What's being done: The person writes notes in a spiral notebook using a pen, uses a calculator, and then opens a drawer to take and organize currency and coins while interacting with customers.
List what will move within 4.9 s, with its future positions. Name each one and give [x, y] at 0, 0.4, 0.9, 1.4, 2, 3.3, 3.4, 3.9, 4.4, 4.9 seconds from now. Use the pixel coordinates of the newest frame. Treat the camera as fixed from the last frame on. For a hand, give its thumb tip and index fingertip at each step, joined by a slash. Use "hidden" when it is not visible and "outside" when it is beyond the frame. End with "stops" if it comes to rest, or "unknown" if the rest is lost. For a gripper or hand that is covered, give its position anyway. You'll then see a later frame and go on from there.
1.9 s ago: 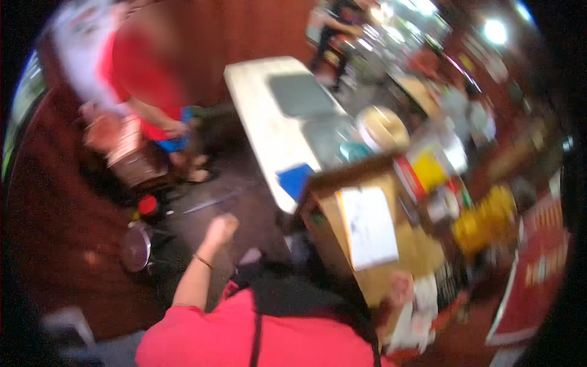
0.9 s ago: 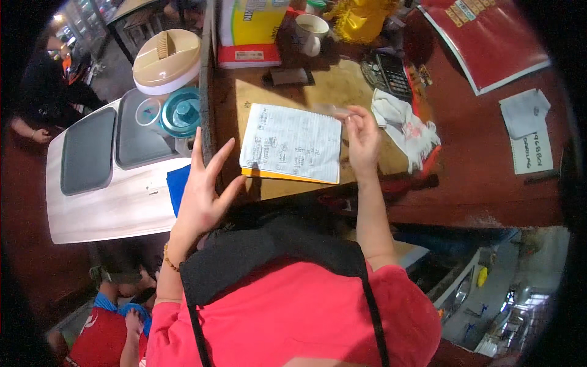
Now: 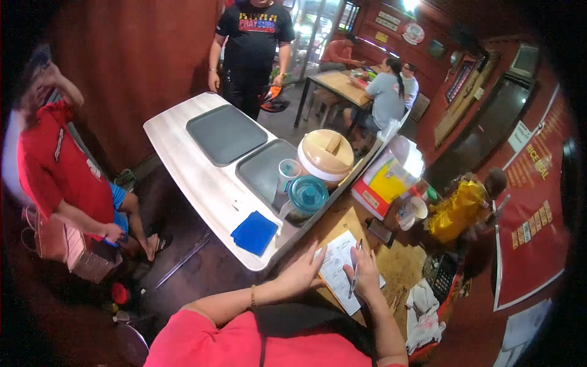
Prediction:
clear ballpoint pen: [355, 270] [358, 256] [351, 259] [354, 255] [390, 245] [366, 255] [371, 256] [370, 257] [370, 256] [366, 258]
left hand: [324, 278]/[324, 245] [328, 256]/[324, 230] [336, 264]/[329, 230] [334, 267]/[329, 233] [329, 264]/[327, 232] [318, 249]/[323, 224] [318, 249]/[323, 226] [318, 248]/[324, 227] [317, 247]/[324, 227] [314, 250]/[322, 231]
right hand: [346, 266]/[355, 247] [351, 252]/[363, 232] [343, 254]/[354, 233] [346, 243]/[358, 227] [391, 230]/[380, 226] [351, 243]/[351, 243] [353, 244]/[352, 245] [352, 249]/[350, 250] stops

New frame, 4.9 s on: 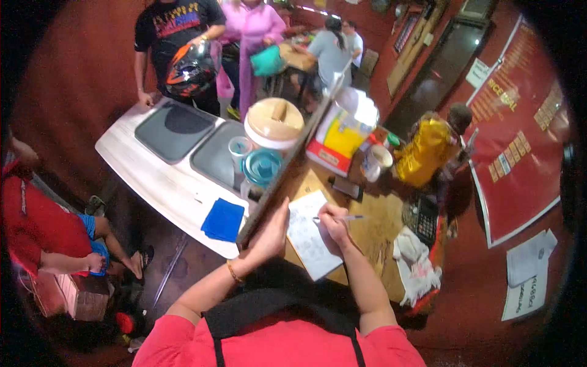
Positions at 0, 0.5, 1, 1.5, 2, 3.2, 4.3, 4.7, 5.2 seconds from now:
clear ballpoint pen: [339, 217] [345, 213] [342, 213] [338, 215] [338, 214] [344, 219] [347, 220] [347, 214] [352, 215]
left hand: [283, 220]/[287, 200] [287, 215]/[289, 195] [299, 227]/[286, 194] [301, 232]/[293, 203] [301, 231]/[294, 203] [299, 233]/[296, 210] stops
right hand: [323, 214]/[321, 215] [324, 205]/[325, 208] [321, 207]/[320, 209] [317, 206]/[316, 203] [315, 207]/[315, 203] [326, 212]/[325, 213] [330, 211]/[328, 212] [331, 204]/[329, 205] [332, 209]/[330, 211]

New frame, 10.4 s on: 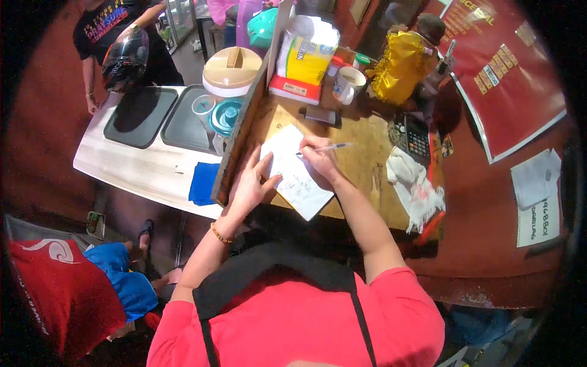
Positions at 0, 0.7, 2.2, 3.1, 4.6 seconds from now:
clear ballpoint pen: [324, 150] [322, 147] [328, 143] [336, 138] [323, 147]
right hand: [304, 146]/[303, 148] [305, 145]/[304, 146] [312, 138]/[310, 138] [314, 131]/[313, 133] [306, 144]/[305, 145]

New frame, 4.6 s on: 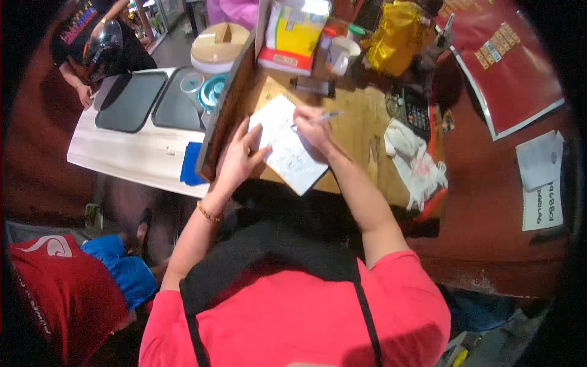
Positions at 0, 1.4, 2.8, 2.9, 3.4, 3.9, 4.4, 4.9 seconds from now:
clear ballpoint pen: [317, 119] [324, 119] [323, 112] [329, 119] [327, 126] [327, 127] [329, 126] [333, 124]
right hand: [300, 116]/[298, 118] [307, 111]/[305, 113] [300, 112]/[298, 112] [303, 119]/[300, 120] [303, 123]/[302, 126] [306, 123]/[304, 125] [308, 120]/[306, 123] [311, 117]/[310, 118]

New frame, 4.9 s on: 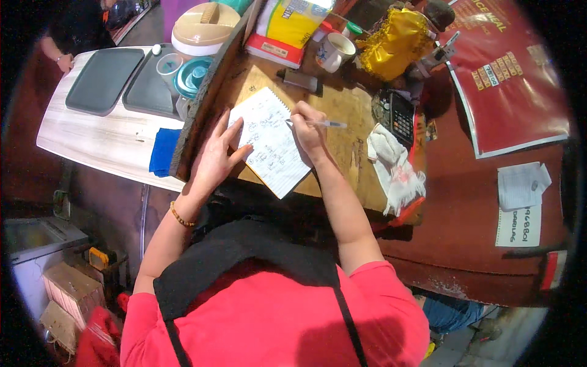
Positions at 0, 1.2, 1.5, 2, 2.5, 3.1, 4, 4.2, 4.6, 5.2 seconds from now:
spiral notebook: [270, 142] [261, 141] [258, 150] stops
clear ballpoint pen: [317, 123] [400, 122] [399, 122] [408, 129] [336, 171] [338, 198] [349, 200] stops
black calculator: [400, 117] [399, 106] [396, 107] [403, 105] [332, 142] stops
left hand: [248, 146]/[239, 119] [277, 190]/[296, 173] [256, 164]/[257, 136] [242, 150]/[237, 126] [239, 151]/[238, 125] unknown
right hand: [295, 113]/[294, 115] [386, 114]/[405, 111] [386, 112]/[404, 108] [390, 112]/[410, 109] [333, 149]/[344, 140] [331, 173]/[336, 160] [344, 177]/[352, 165] [345, 176]/[353, 165] [344, 175]/[351, 162] [342, 171]/[348, 157]

